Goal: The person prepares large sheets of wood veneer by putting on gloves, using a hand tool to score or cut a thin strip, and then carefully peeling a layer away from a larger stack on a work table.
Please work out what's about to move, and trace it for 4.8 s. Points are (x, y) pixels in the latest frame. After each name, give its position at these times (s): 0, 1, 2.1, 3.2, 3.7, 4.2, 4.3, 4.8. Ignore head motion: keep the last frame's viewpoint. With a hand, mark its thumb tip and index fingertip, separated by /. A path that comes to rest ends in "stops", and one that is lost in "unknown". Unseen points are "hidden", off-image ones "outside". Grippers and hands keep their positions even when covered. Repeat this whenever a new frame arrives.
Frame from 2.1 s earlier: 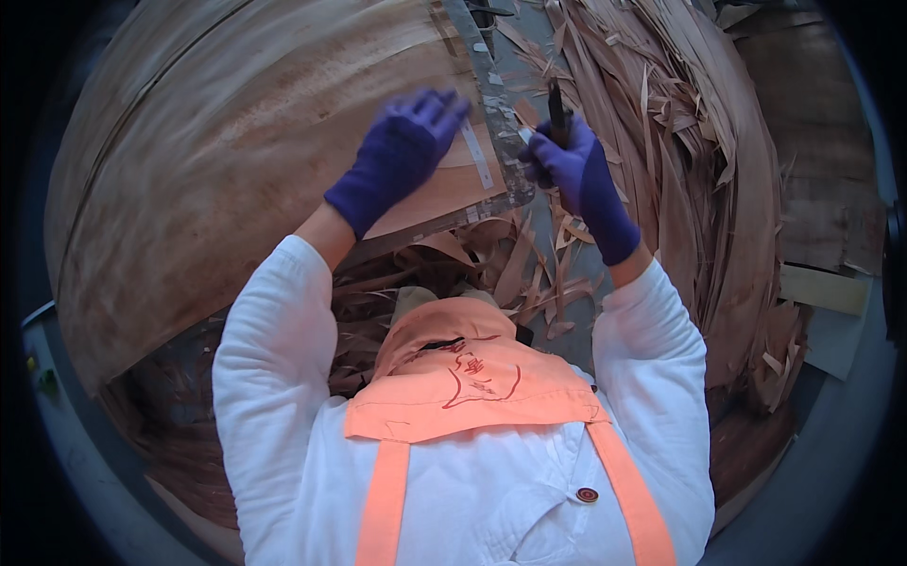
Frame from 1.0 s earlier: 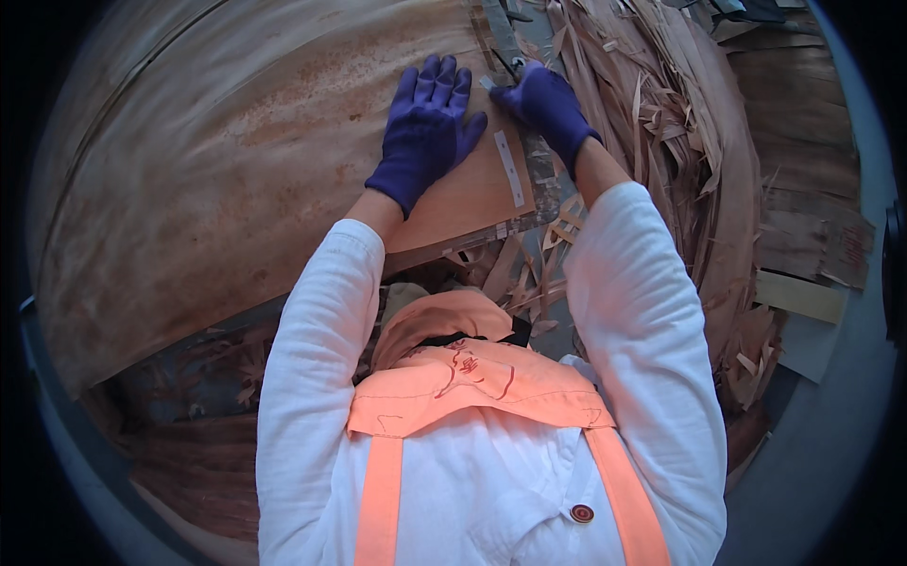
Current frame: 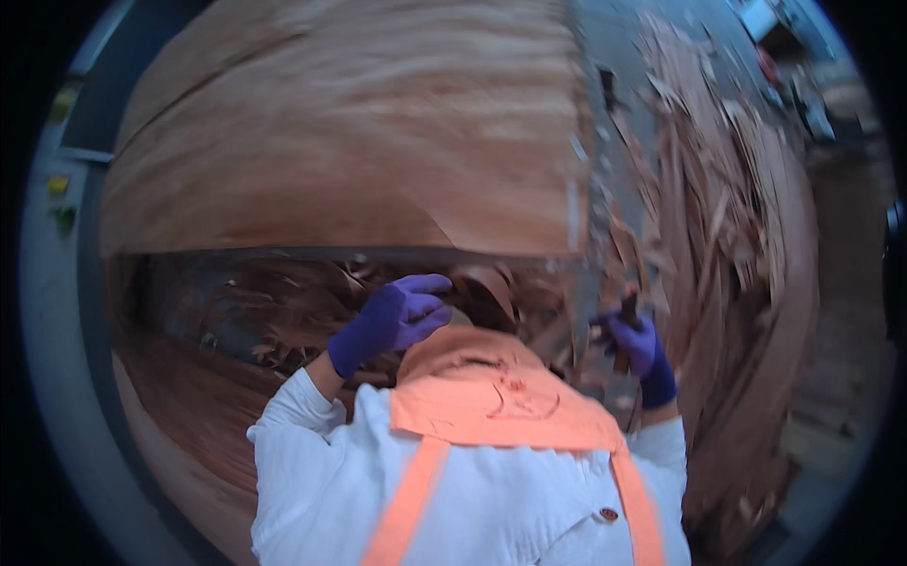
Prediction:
dark veneer knife: (628, 317) (480, 345) (469, 320) (284, 250) (283, 247) (239, 224) (199, 199) hidden
left hand: (445, 316)/(448, 299) (317, 188)/(303, 157) (312, 182)/(304, 156) unknown
right hand: (615, 324)/(605, 318) (459, 339)/(458, 325) (448, 319)/(448, 314) (274, 255)/(280, 245) (273, 251)/(279, 242) (230, 227)/(240, 216) (194, 198)/(201, 188) unknown

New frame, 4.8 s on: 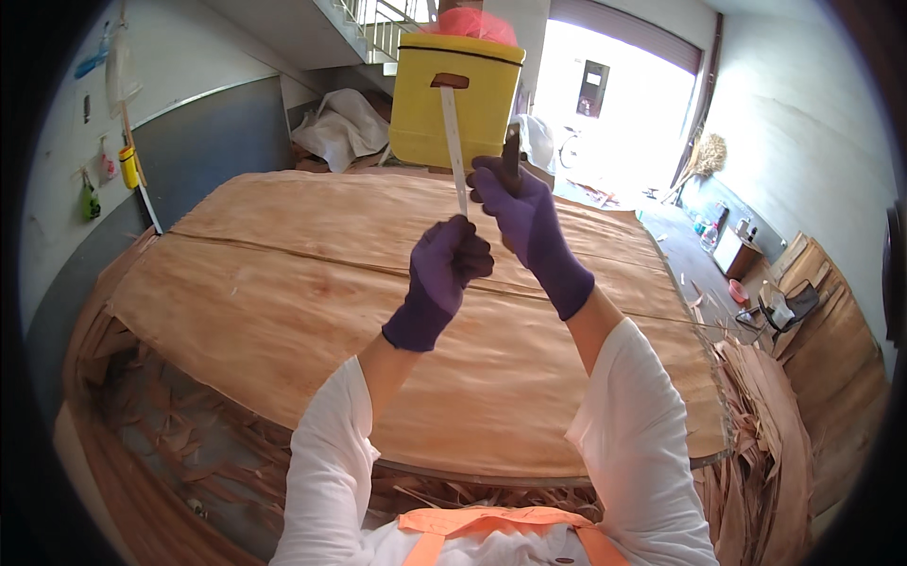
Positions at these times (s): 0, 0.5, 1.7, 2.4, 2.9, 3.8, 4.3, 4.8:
dark veneer knife: (510, 160) (457, 176) (607, 410) (712, 487) (713, 472) (709, 470) (684, 478) (679, 478)
long strip of white perforated tape: (453, 149) (416, 162) (582, 397) (699, 465) (706, 453) (701, 453) (672, 457) (671, 461)
left hand: (462, 217)/(453, 244) (361, 181)/(375, 189) (387, 187)/(390, 184) (651, 444)/(662, 424) (660, 452)/(671, 443) stops
right hand: (481, 178)/(477, 176) (422, 179)/(412, 183) (594, 419)/(582, 406) (703, 484)/(698, 475) (706, 464)/(703, 458) (701, 464)/(699, 459) (677, 473)/(671, 466) (673, 474)/(666, 468)

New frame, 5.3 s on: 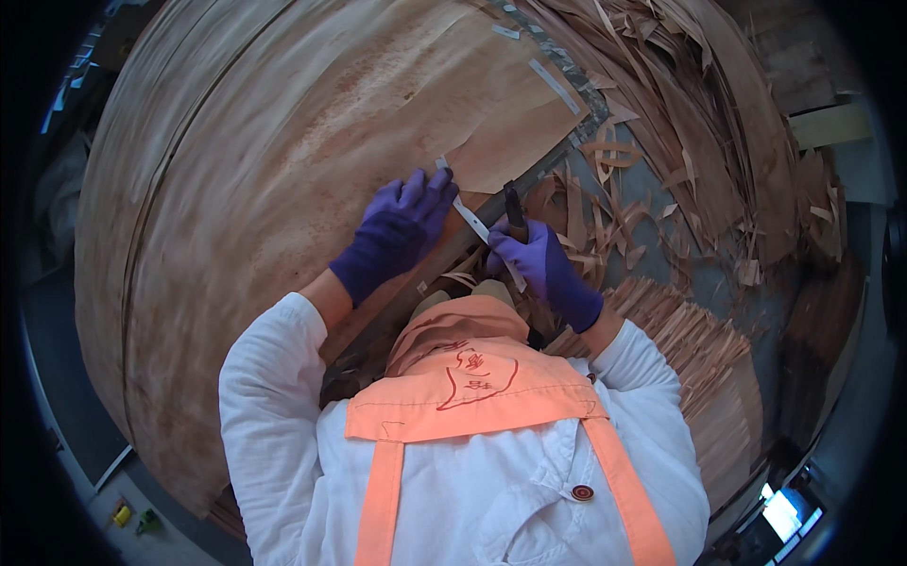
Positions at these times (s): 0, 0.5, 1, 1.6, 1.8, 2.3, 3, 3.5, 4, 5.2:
dark veneer knife: (516, 216) (537, 207) (530, 222) (551, 134) (512, 136) (529, 160) (553, 28) (485, 16) (464, 13) (593, 40)
long strip of white perforated tape: (476, 225) (493, 198) (489, 228) (508, 160) (476, 157) (494, 165) (516, 39) (465, 35) (467, 36) (573, 60)
left hand: (435, 217)/(450, 187) (450, 216)/(464, 197) (451, 221)/(476, 195) (460, 190)/(469, 164) (458, 183)/(466, 154) (465, 180)/(474, 145) (456, 62)/(455, 42) (458, 61)/(456, 33) (464, 65)/(459, 39) (515, 131)/(498, 85)
right hand: (495, 234)/(493, 238) (508, 214)/(500, 215) (508, 237)/(506, 238) (518, 152)/(513, 162) (489, 152)/(483, 160) (513, 176)/(515, 181) (534, 38)/(533, 48) (470, 30)/(471, 37) (468, 34)/(475, 40) (582, 58)/(576, 55)

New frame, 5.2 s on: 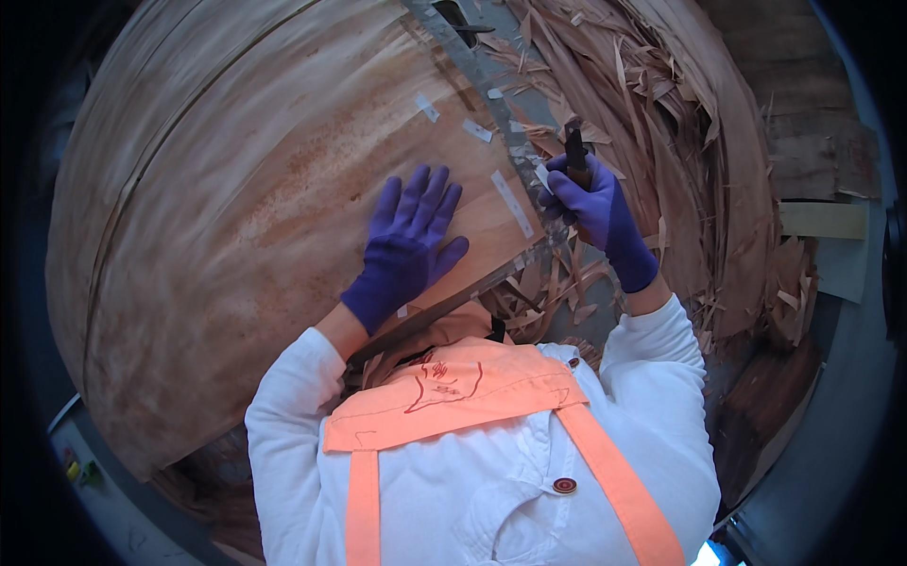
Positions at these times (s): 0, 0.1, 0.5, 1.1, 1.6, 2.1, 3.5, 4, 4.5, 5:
dark veneer knife: (575, 156) (571, 159) (579, 177) (512, 193) (418, 240) (383, 313) (342, 335) (253, 400) (188, 399) (185, 393)
long strip of white perforated tape: (544, 175) (535, 178) (546, 196) (476, 212) (402, 263) (371, 326) (336, 348) (257, 405) (196, 405) (189, 401)
large wood veneer sheet: (262, 219) (262, 219) (262, 219) (262, 219) (262, 219) (262, 219) (179, 355) (156, 370) (149, 381) (153, 356)
left hand: (460, 242)/(453, 191) (459, 243)/(454, 194) (301, 234)/(264, 204) (251, 262)/(221, 244) (203, 328)/(179, 327) (193, 325)/(169, 321) (189, 337)/(167, 331) (160, 373)/(141, 370) (143, 385)/(126, 380) (148, 369)/(130, 362)
right hand: (554, 177)/(551, 168) (549, 180)/(547, 169) (557, 193)/(554, 184) (489, 211)/(489, 201) (404, 262)/(408, 250) (372, 329)/(377, 316) (335, 352)/(340, 337) (256, 409)/(258, 399) (195, 411)/(197, 401) (186, 403)/(190, 395)

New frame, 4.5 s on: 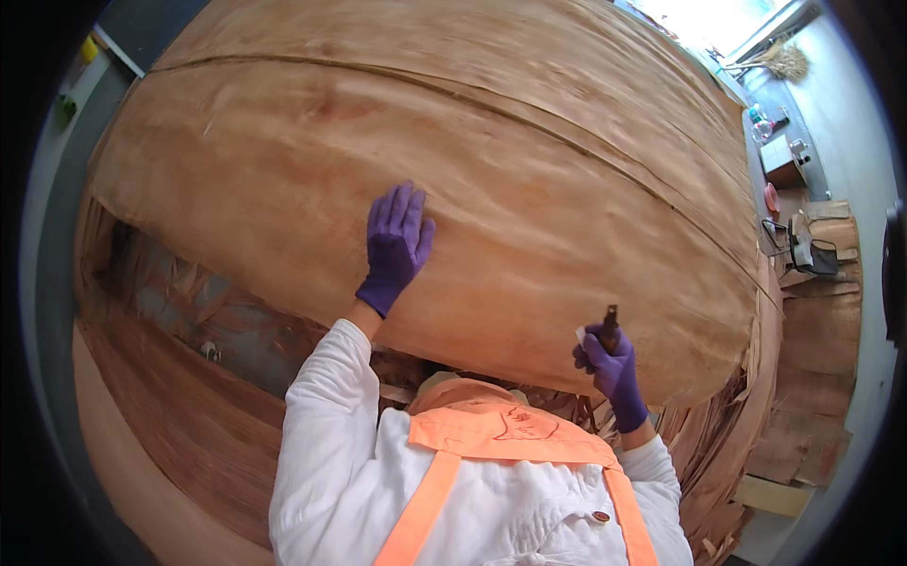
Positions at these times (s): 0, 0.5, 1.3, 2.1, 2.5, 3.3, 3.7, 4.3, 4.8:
dark veneer knife: (609, 330) (588, 319) (624, 322) (715, 354) (717, 357) (715, 369) (709, 365) (731, 345) (737, 222)
long strip of white perforated tape: (581, 335) (562, 324) (604, 320) (704, 345) (705, 349) (704, 359) (696, 354) (715, 340) (718, 228)
large wood veneer sheet: (411, 226) (451, 221) (535, 267) (640, 266) (625, 259) (587, 253) (540, 250) (506, 249) (496, 255)
long thin wooden rod: (446, 92) (446, 92) (446, 92) (618, 158) (598, 149) stops
left hand: (433, 228)/(424, 194) (426, 219)/(420, 186) (453, 239)/(463, 208) (652, 189)/(664, 176) (662, 247)/(674, 226) (653, 241)/(666, 223) (635, 248)/(647, 228) (670, 265)/(675, 238) (632, 143)/(631, 130)
right hand: (590, 340)/(589, 335) (570, 324)/(569, 321) (610, 325)/(608, 321) (709, 349)/(706, 344) (710, 353)/(707, 348) (708, 362)/(706, 359) (703, 358)/(701, 354) (722, 342)/(718, 338) (727, 227)/(719, 224)

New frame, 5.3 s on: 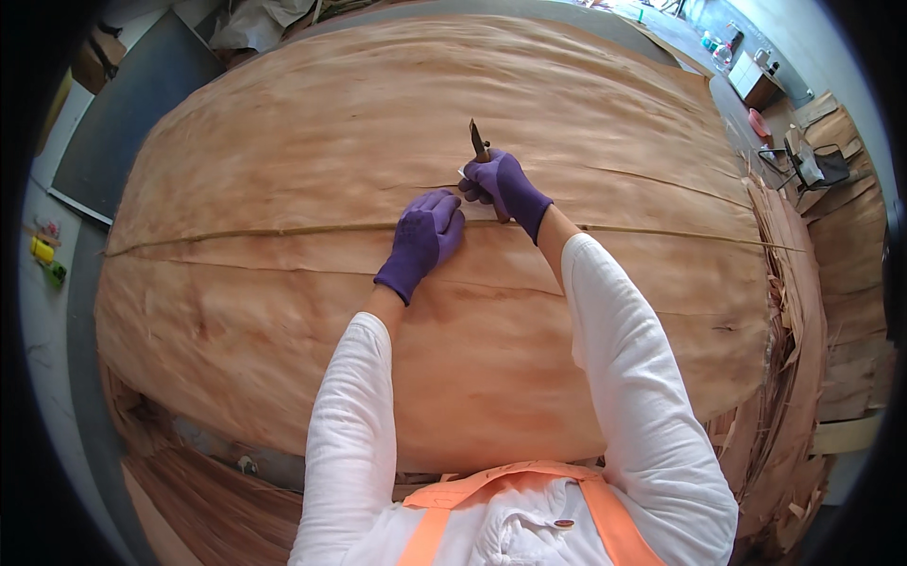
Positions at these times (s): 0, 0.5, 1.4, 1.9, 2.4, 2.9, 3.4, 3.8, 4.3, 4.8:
dark veneer knife: (480, 149) (472, 152) (633, 433) (628, 480) (625, 451) (622, 411) (591, 415) (609, 406) (669, 407) (737, 455)
wide veneer offcut strip: hidden hidden hidden hidden (650, 381) (650, 381) (650, 381) (641, 379) (698, 387) (788, 406)
left hand: (456, 210)/(457, 198) (447, 190)/(456, 158) (406, 172)/(421, 161) (674, 323)/(691, 308) (683, 355)/(694, 328) (689, 357)/(685, 325) (690, 351)/(686, 319) (696, 350)/(693, 318) (699, 364)/(699, 328) (675, 353)/(695, 331)
right hand: (464, 167)/(469, 170) (463, 176)/(465, 175) (622, 439)/(617, 432) (616, 483)/(611, 480) (619, 451)/(616, 448) (620, 414)/(620, 415) (594, 420)/(594, 419) (606, 401)/(607, 404) (665, 400)/(663, 400) (735, 445)/(737, 439)

